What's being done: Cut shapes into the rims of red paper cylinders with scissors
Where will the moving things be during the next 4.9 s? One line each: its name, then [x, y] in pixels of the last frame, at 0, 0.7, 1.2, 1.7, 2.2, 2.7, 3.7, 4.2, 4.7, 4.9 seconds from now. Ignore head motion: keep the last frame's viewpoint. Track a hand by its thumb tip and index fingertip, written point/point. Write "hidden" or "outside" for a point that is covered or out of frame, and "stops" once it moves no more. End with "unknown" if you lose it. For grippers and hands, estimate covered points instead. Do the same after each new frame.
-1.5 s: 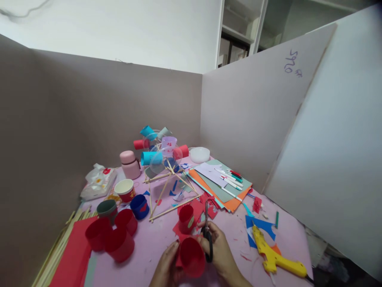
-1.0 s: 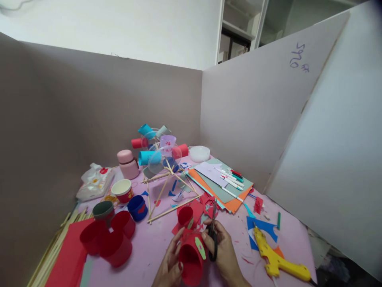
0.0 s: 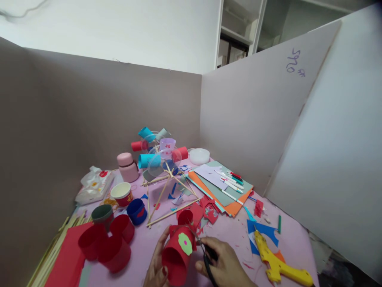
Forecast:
red paper cylinder with green flower: [178, 254] [180, 254] [179, 255] [181, 257] [184, 261] [195, 263] [191, 260] [193, 265] stops
black-handled scissors: [206, 255] [208, 256] [211, 257] [212, 259] [217, 252] [214, 253] [218, 266] [220, 266] stops
left hand: [162, 264]/[167, 230] [163, 266]/[170, 230] [161, 261]/[168, 232] [165, 260]/[171, 232] [169, 262]/[177, 232] [180, 272]/[181, 229] [182, 280]/[182, 236] [184, 283]/[188, 238] [181, 278]/[186, 238] [182, 279]/[188, 237]
right hand: [193, 267]/[195, 249] [195, 271]/[198, 256] [197, 274]/[200, 263] [201, 278]/[202, 267] [209, 263]/[206, 254] [203, 274]/[202, 238] [207, 282]/[206, 270] [212, 281]/[212, 277] outside/[216, 280] outside/[215, 281]

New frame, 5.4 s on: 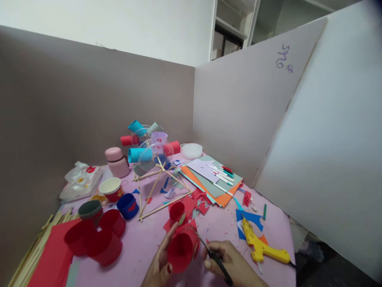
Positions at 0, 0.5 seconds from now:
red paper cylinder with green flower: [183, 245] [184, 237]
right hand: [203, 272]/[206, 268] [197, 264]/[197, 257]

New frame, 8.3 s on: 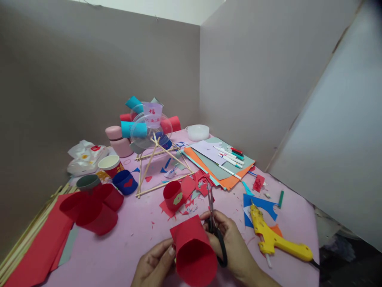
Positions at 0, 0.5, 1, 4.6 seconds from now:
red paper cylinder with green flower: [193, 251] [169, 255] [168, 257] [178, 257]
black-handled scissors: [213, 223] [205, 245] [204, 244] [210, 229]
right hand: [195, 234]/[198, 222] [189, 265]/[188, 234] [189, 261]/[195, 253] [200, 255]/[194, 221]

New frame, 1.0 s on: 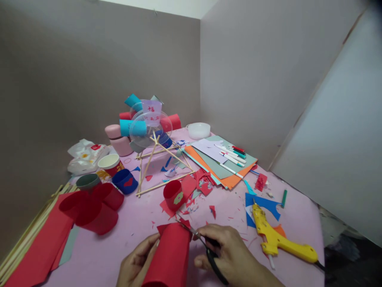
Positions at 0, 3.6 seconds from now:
red paper cylinder with green flower: [169, 257] [179, 258]
black-handled scissors: [205, 245] [211, 230]
left hand: [165, 248]/[165, 235] [169, 240]/[176, 235]
right hand: [190, 262]/[196, 254] [201, 257]/[195, 221]

